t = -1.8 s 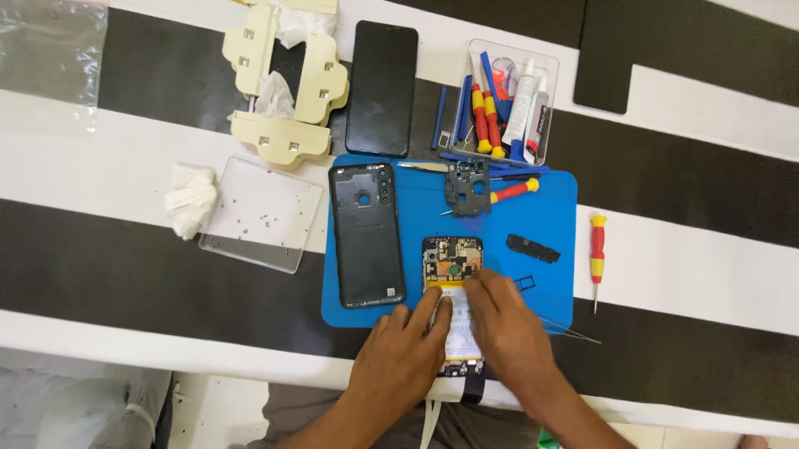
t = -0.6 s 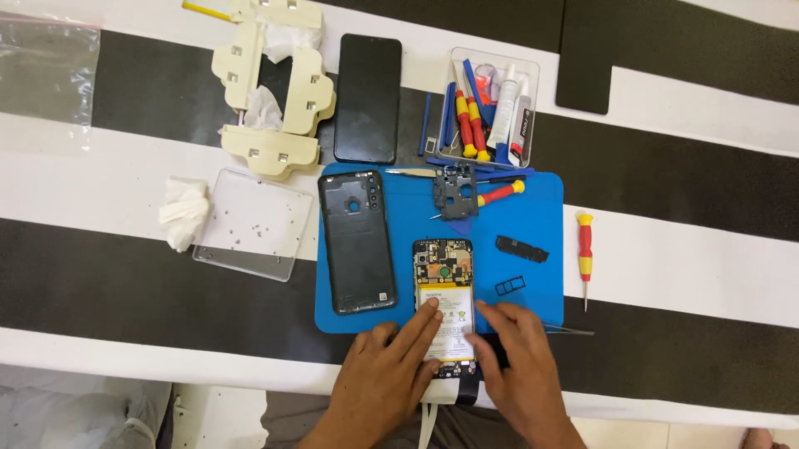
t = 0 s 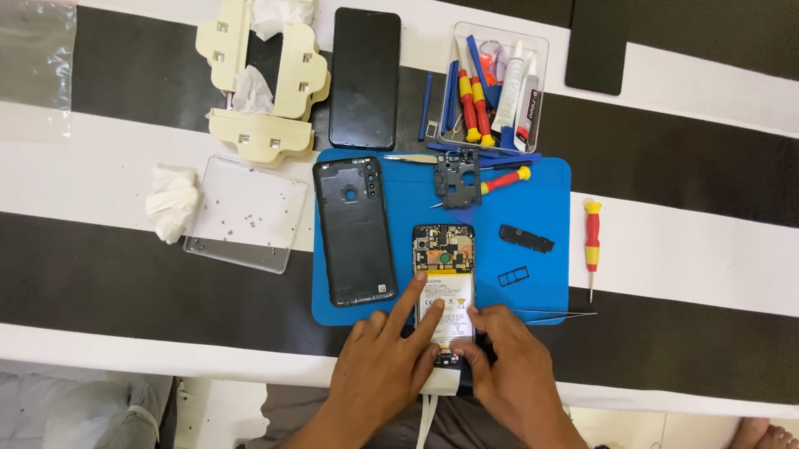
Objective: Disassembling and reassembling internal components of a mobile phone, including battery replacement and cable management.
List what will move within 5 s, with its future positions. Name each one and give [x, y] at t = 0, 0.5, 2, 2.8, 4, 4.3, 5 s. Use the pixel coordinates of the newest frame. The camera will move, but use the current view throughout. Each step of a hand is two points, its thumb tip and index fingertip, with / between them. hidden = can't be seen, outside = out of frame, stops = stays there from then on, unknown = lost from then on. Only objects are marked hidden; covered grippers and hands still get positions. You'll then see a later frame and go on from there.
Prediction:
black plastic motherboard cover: [458, 178] [458, 178] [458, 178] [458, 178] [446, 246] stops
left hand: [433, 344]/[440, 302] [431, 338]/[439, 303] [425, 336]/[437, 313] [428, 335]/[433, 304] [423, 301]/[424, 274] [424, 302]/[422, 266] [421, 300]/[417, 263]
right hand: [461, 343]/[470, 317] [449, 345]/[474, 328] [458, 324]/[479, 326] [493, 214]/[506, 192] [474, 284]/[472, 270] [470, 279]/[478, 261] [475, 278]/[474, 254]

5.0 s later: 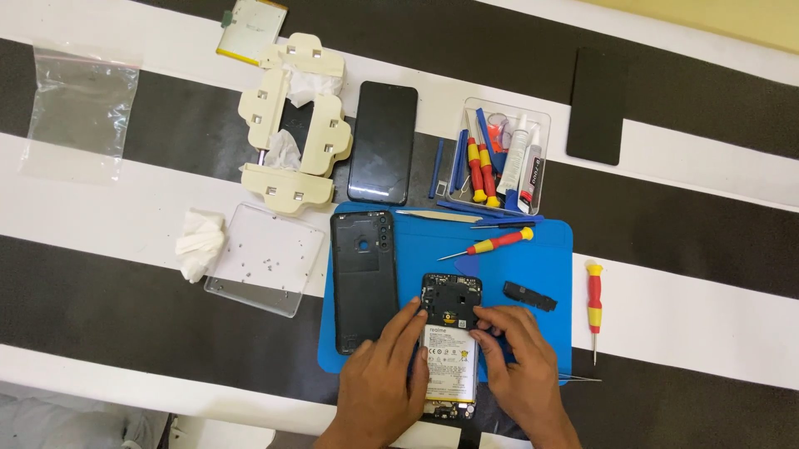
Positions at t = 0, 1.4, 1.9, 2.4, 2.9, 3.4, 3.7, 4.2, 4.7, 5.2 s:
left hand: [424, 353]/[422, 316] [436, 347]/[431, 307] [439, 343]/[435, 306] [454, 342]/[452, 305] [453, 343]/[460, 305] [453, 344]/[469, 309] [452, 347]/[467, 310] [453, 346]/[467, 312] [460, 349]/[472, 319] [460, 354]/[475, 317]
right hand: [477, 334]/[477, 309] [471, 325]/[471, 294] [460, 321]/[455, 284] [479, 306]/[469, 272] [504, 341]/[500, 314] [492, 326]/[481, 304] [498, 304]/[488, 275] [573, 347]/[569, 324] [585, 368]/[580, 356] [539, 377]/[536, 359]

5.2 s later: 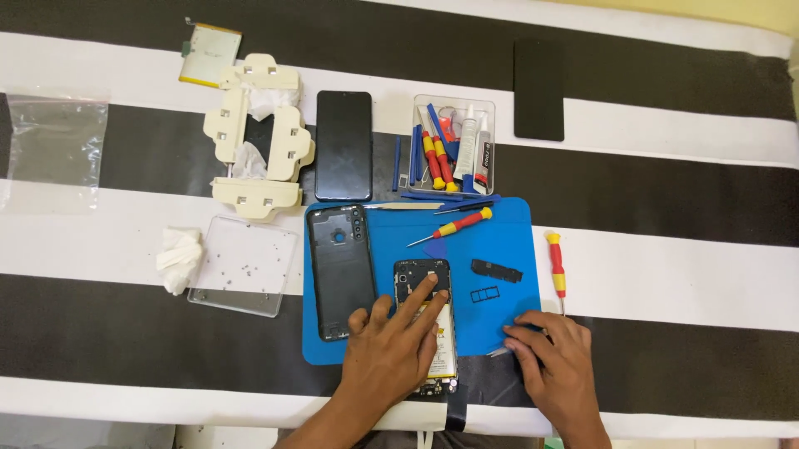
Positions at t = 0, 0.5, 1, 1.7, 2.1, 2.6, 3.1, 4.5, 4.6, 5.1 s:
red and yellow screwdriver: [558, 272] [558, 272] [558, 272] [558, 272] [558, 272] [558, 272] [555, 263] [449, 250] [423, 269] [438, 277]
left hand: [434, 330]/[443, 293] [432, 333]/[439, 295] [428, 327]/[439, 305] [347, 344]/[369, 325] [222, 268]/[243, 251] [229, 261]/[238, 246] [229, 265]/[239, 248] [283, 283]/[295, 277] [319, 309]/[334, 299] [377, 300]/[387, 303]
right hand: [512, 344]/[507, 328] [497, 278]/[496, 253] [499, 275]/[497, 258] [524, 296]/[524, 278] [605, 227]/[598, 226] [575, 241]/[572, 235] [548, 275]/[567, 245] [467, 270]/[517, 236] [461, 291]/[514, 264] [463, 296]/[534, 276]

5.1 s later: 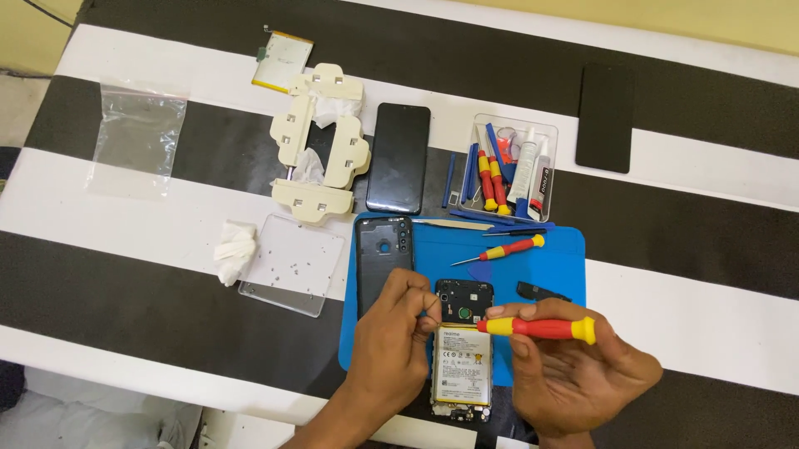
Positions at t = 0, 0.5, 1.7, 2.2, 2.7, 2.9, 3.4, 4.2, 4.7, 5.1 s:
red and yellow screwdriver: [526, 327] [515, 339] [560, 316] [525, 264] [541, 258] stops
left hand: [421, 318]/[432, 324] [420, 318]/[429, 325] [424, 310]/[428, 297] [473, 359]/[479, 315] [474, 353]/[485, 310] stops
right hand: [516, 330]/[599, 322] [507, 338]/[523, 318] [558, 313]/[592, 309] [538, 280]/[587, 264] [557, 281]/[608, 265] [553, 284]/[604, 269] [550, 280]/[597, 266] stops

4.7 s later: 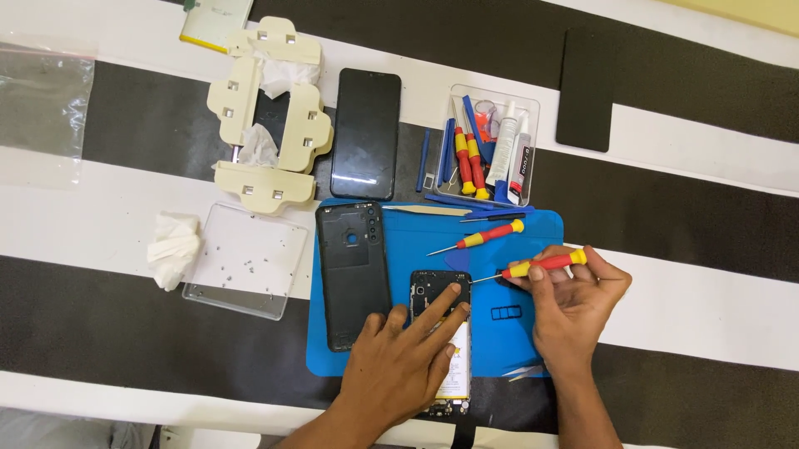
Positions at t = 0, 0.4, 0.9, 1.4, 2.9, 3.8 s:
red and yellow screwdriver: [536, 266] [535, 266] [534, 265] [529, 279] [501, 270] [500, 276]
right hand: [534, 272]/[580, 254] [532, 271]/[579, 253] [532, 272]/[580, 254] [523, 285]/[578, 277] [487, 288]/[510, 255] [497, 289]/[493, 266]

